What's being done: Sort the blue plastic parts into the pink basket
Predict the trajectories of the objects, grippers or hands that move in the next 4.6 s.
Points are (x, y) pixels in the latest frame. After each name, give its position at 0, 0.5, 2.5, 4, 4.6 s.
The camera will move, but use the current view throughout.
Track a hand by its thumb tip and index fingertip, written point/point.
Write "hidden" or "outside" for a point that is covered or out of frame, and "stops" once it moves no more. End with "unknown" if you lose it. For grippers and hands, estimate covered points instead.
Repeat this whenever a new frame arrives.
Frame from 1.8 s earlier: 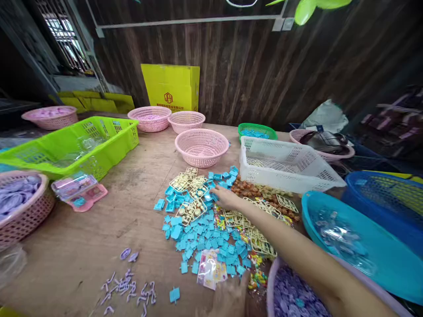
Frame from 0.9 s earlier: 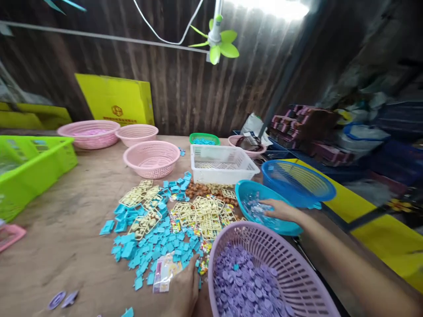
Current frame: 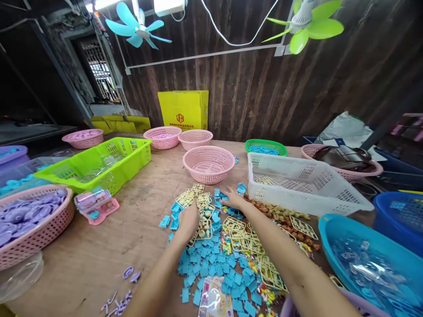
left hand: (194, 209)/(194, 199) (198, 213)/(202, 209) unknown
right hand: (221, 200)/(221, 189) (241, 227)/(229, 214) unknown

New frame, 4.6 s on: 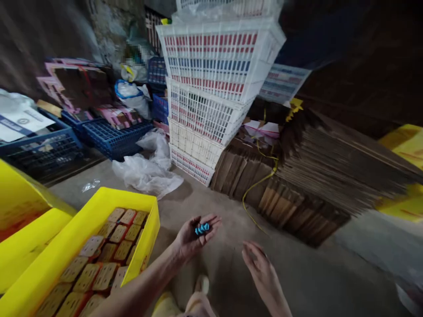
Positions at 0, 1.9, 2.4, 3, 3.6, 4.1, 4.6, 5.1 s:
handful of small blue plastic parts: (202, 229) outside outside outside outside outside outside hidden
left hand: (202, 218)/(211, 215) outside outside outside outside outside outside unknown

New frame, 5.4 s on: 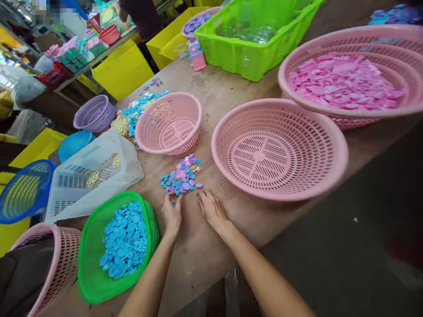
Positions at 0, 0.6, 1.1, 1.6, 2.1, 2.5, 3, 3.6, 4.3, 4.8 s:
handful of small blue plastic parts: (178, 241) (178, 228) (178, 219) (181, 223) (178, 203) hidden hidden hidden hidden hidden
left hand: (181, 196)/(177, 194) (184, 199)/(185, 206) (177, 207)/(179, 214) (178, 209)/(183, 208) (183, 193)/(184, 190) (192, 192)/(194, 187) (191, 207)/(193, 204) (191, 200)/(190, 200) (186, 208)/(187, 204) (187, 204)/(186, 201)
right hand: (202, 201)/(197, 195) (206, 194)/(205, 196) (201, 197)/(200, 197) (193, 209)/(190, 212) (204, 183)/(204, 182) (205, 186)/(206, 187) (210, 185)/(207, 184) (197, 193)/(197, 192) (203, 198)/(205, 200) (209, 198)/(206, 196)

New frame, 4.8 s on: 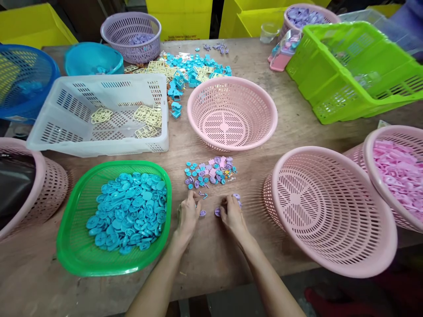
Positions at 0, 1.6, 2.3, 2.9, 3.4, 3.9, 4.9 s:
handful of small blue plastic parts: hidden (196, 206) (186, 210) (193, 207) (191, 203) (224, 201) (307, 219)
left hand: (198, 201)/(197, 197) (196, 195)/(197, 197) (182, 198)/(189, 194) (189, 196)/(192, 193) (187, 185)/(189, 195) (225, 182)/(227, 192) (194, 188)/(195, 181)
right hand: (223, 207)/(221, 204) (210, 189)/(203, 182) (208, 188)/(202, 183) (202, 194)/(196, 191) (207, 183)/(202, 180) (241, 190)/(239, 189) (211, 174)/(201, 168)

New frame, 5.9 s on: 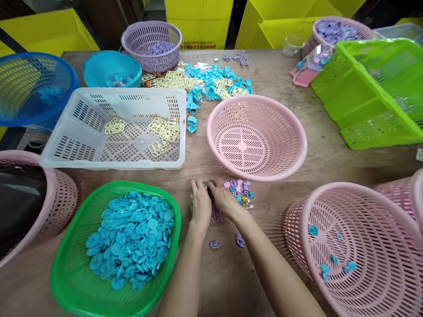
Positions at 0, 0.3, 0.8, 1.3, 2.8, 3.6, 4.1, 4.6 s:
few blue plastic discs: hidden hidden (201, 186) (334, 235) hidden hidden hidden hidden
few blue plastic discs: hidden hidden (228, 193) (385, 238) hidden hidden hidden hidden
left hand: (204, 186)/(205, 183) (207, 190)/(209, 184) (206, 187)/(203, 185) (334, 237)/(328, 221) (274, 219)/(274, 215) (230, 192)/(236, 189) (232, 201)/(236, 197) (231, 201)/(229, 197)
right hand: (212, 191)/(205, 188) (215, 193)/(208, 187) (222, 194)/(221, 194) (368, 231)/(363, 222) (286, 234)/(285, 227) (252, 199)/(247, 193) (251, 205)/(246, 201) (324, 232)/(330, 225)

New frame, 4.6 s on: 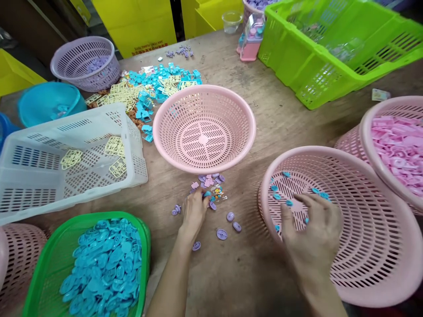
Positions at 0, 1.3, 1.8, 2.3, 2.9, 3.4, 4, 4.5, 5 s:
small bunch of purple and blue parts: hidden hidden hidden (189, 228) (236, 228) (308, 187) stops
left hand: (207, 197)/(206, 193) (219, 211)/(221, 205) unknown
right hand: (280, 205)/(285, 197) (235, 206)/(230, 198) unknown

